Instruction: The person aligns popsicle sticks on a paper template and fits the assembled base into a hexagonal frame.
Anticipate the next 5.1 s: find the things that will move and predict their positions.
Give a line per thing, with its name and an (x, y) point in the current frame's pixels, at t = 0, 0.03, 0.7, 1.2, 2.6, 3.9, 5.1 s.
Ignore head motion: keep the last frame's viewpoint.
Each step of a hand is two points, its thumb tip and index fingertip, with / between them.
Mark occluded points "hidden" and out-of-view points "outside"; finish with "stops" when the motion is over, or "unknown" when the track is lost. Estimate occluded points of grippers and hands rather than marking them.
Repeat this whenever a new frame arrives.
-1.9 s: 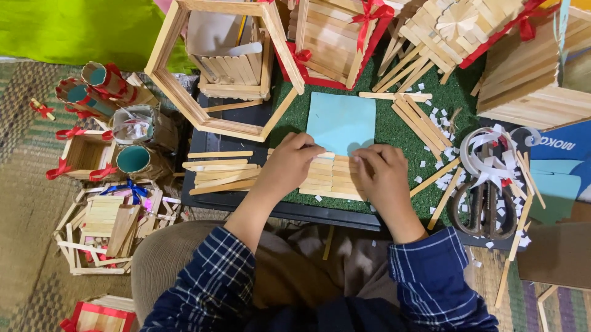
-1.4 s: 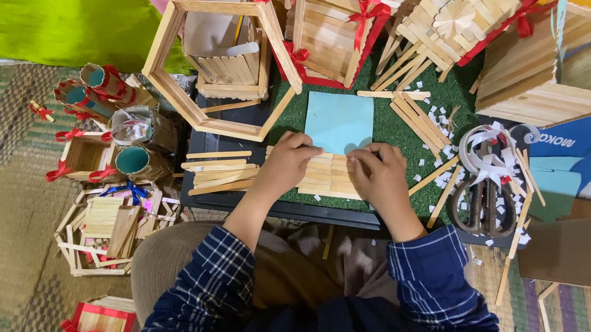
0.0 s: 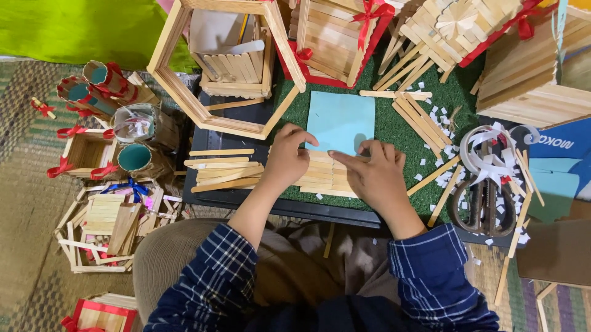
wooden popsicle stick: hidden hidden hidden (426, 133) (372, 153) (371, 159) (370, 159)
left hand: (303, 152)/(317, 147) (303, 152)/(317, 146) (316, 156)/(325, 156) (323, 155)/(332, 160) (325, 157)/(334, 160) (329, 155)/(324, 157) (307, 141)/(319, 145)
right hand: (352, 166)/(330, 153) (352, 166)/(330, 153) (374, 158)/(355, 141) (423, 138)/(422, 121) (378, 158)/(372, 149) (365, 163)/(366, 148) (367, 165)/(364, 147)

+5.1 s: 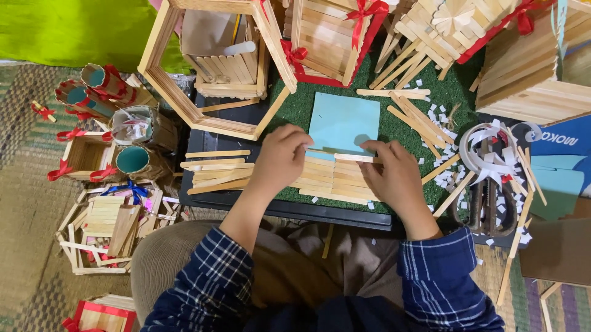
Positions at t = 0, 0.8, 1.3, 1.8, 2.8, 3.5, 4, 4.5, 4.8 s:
wooden popsicle stick: (368, 159) (366, 159) (366, 160) (365, 159) (364, 160) (364, 160) (366, 159) (386, 150) (364, 157)
left hand: (303, 142)/(315, 145) (313, 159)/(324, 164) (326, 159)/(329, 160) (326, 161)/(327, 161) (327, 157)/(324, 153) (325, 159)/(326, 154) (291, 150)/(300, 143) (332, 162)/(335, 155) (328, 159)/(331, 149)
right hand: (365, 164)/(361, 146) (365, 165)/(361, 148) (364, 165)/(361, 148) (365, 164)/(360, 150) (362, 163)/(359, 151) (363, 162)/(359, 151) (363, 164)/(361, 150) (384, 154)/(377, 142) (362, 161)/(357, 152)

